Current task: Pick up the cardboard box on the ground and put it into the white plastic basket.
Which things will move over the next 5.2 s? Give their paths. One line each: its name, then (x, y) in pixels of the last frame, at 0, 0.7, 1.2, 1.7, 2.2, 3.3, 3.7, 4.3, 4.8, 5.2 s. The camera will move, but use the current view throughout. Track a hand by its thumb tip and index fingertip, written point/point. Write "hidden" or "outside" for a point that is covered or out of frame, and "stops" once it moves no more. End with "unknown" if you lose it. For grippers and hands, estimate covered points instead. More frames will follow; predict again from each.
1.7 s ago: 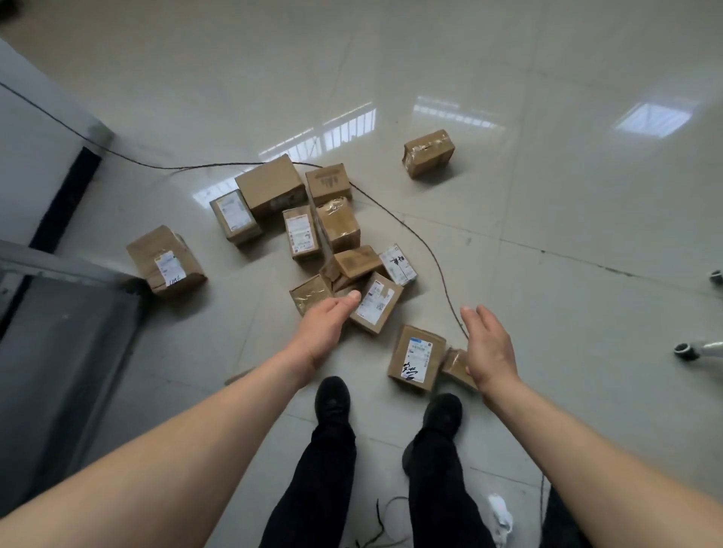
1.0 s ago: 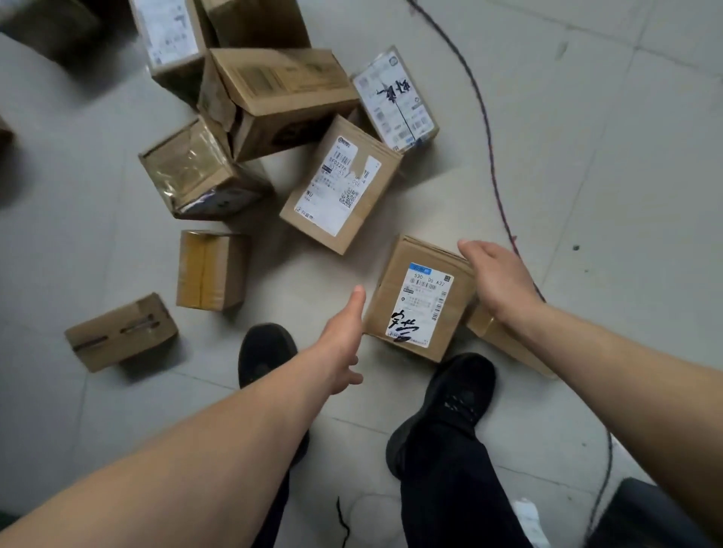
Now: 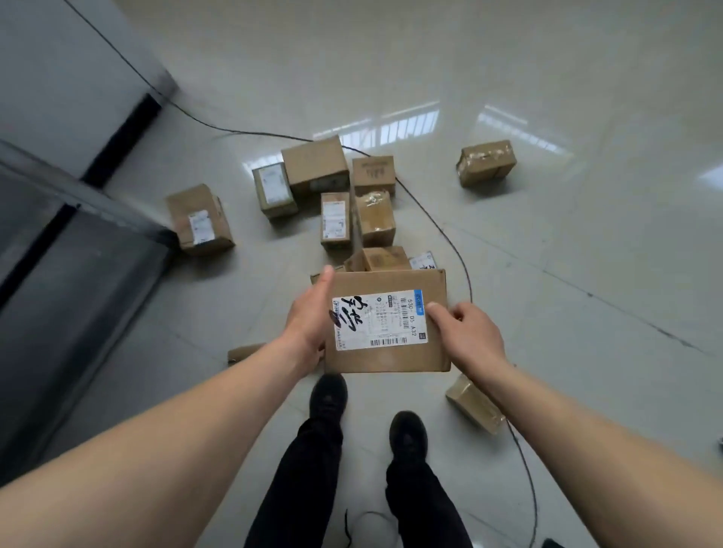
cardboard box with blue-marked label and black handwriting: (384, 321) outside hidden hidden outside outside outside outside outside outside
left hand: (328, 268)/(349, 289) outside unknown
right hand: (432, 302)/(444, 327) (17, 383)/(98, 394) unknown

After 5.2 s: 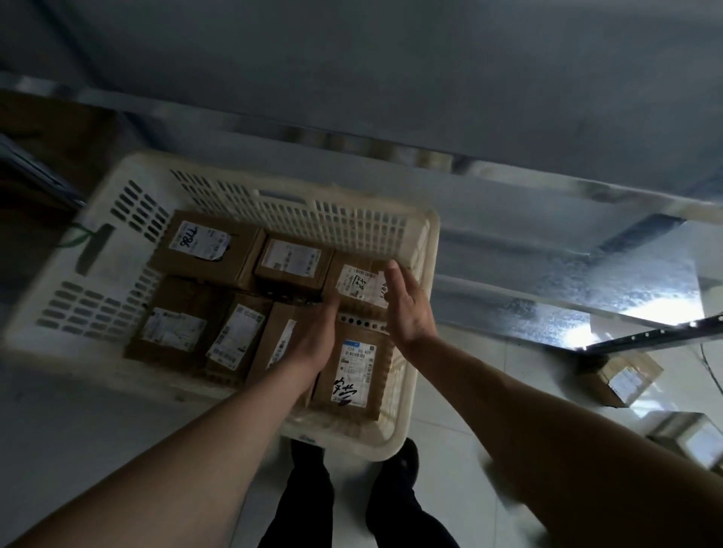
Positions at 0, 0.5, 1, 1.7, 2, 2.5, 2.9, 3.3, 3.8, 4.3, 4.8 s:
left hand: (335, 282)/(334, 289) (401, 291)/(415, 313) (579, 410)/(537, 380) outside outside outside outside outside outside outside outside
right hand: (390, 258)/(384, 253) (476, 307)/(461, 285) (690, 511)/(644, 450) outside outside outside outside outside outside outside outside

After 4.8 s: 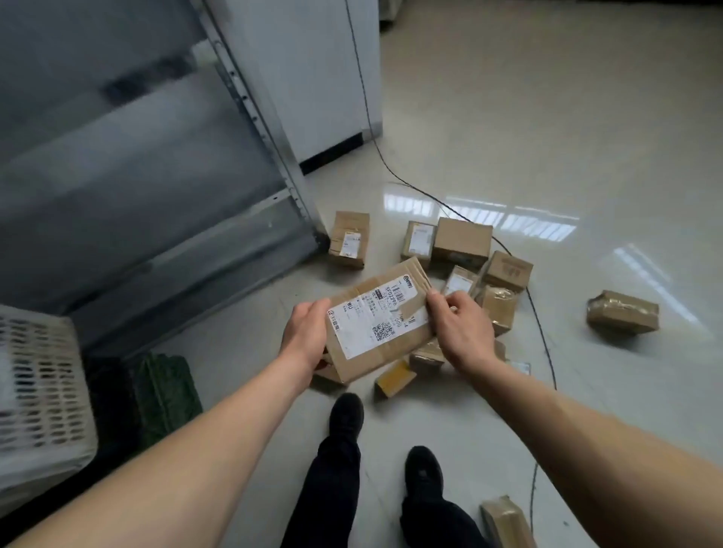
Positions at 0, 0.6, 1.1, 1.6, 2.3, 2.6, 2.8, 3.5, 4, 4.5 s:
cardboard box with white QR code label: (378, 320) (68, 411) outside outside outside outside outside outside outside outside
left hand: (331, 299)/(333, 309) outside/(41, 419) outside outside outside outside outside outside outside outside
right hand: (431, 287)/(435, 313) (135, 314)/(179, 330) outside outside outside outside outside outside outside outside

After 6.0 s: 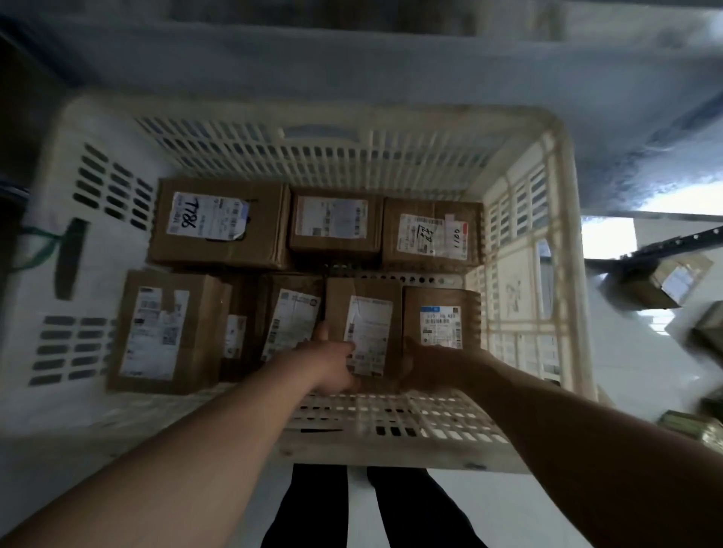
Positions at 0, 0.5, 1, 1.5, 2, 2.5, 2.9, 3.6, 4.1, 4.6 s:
left hand: (362, 381)/(354, 340) (364, 384)/(355, 348) (415, 329)/(400, 288) (623, 375)/(596, 305) outside outside outside outside outside outside/(720, 442)
right hand: (397, 380)/(407, 339) (388, 390)/(395, 346) (434, 312)/(444, 298) (689, 388)/(666, 337) outside outside outside outside outside outside

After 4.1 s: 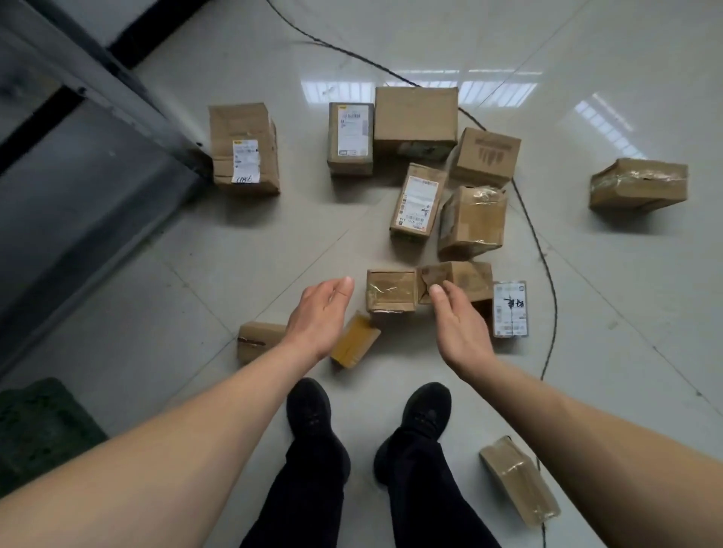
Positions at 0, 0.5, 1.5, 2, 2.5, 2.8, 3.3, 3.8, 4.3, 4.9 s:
small taped cardboard box with handwritten label: (391, 290) (390, 291) (340, 282) outside hidden hidden hidden hidden outside outside
left hand: (348, 275)/(341, 276) (376, 280)/(381, 292) (289, 260)/(319, 282) unknown
right hand: (437, 284)/(445, 276) (403, 285)/(410, 287) (370, 246)/(354, 270) unknown

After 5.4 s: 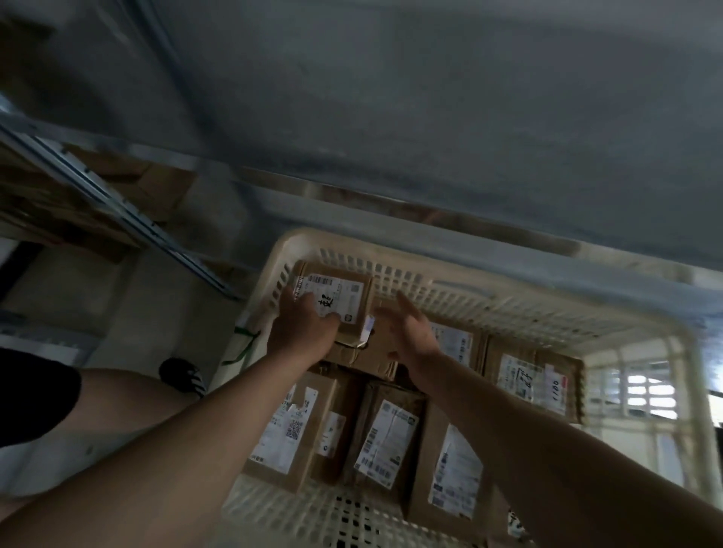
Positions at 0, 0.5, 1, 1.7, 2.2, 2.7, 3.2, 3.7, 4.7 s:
left hand: (333, 309)/(316, 291) (526, 353)/(473, 360) outside unknown
right hand: (373, 307)/(394, 288) (603, 360)/(558, 325) outside unknown

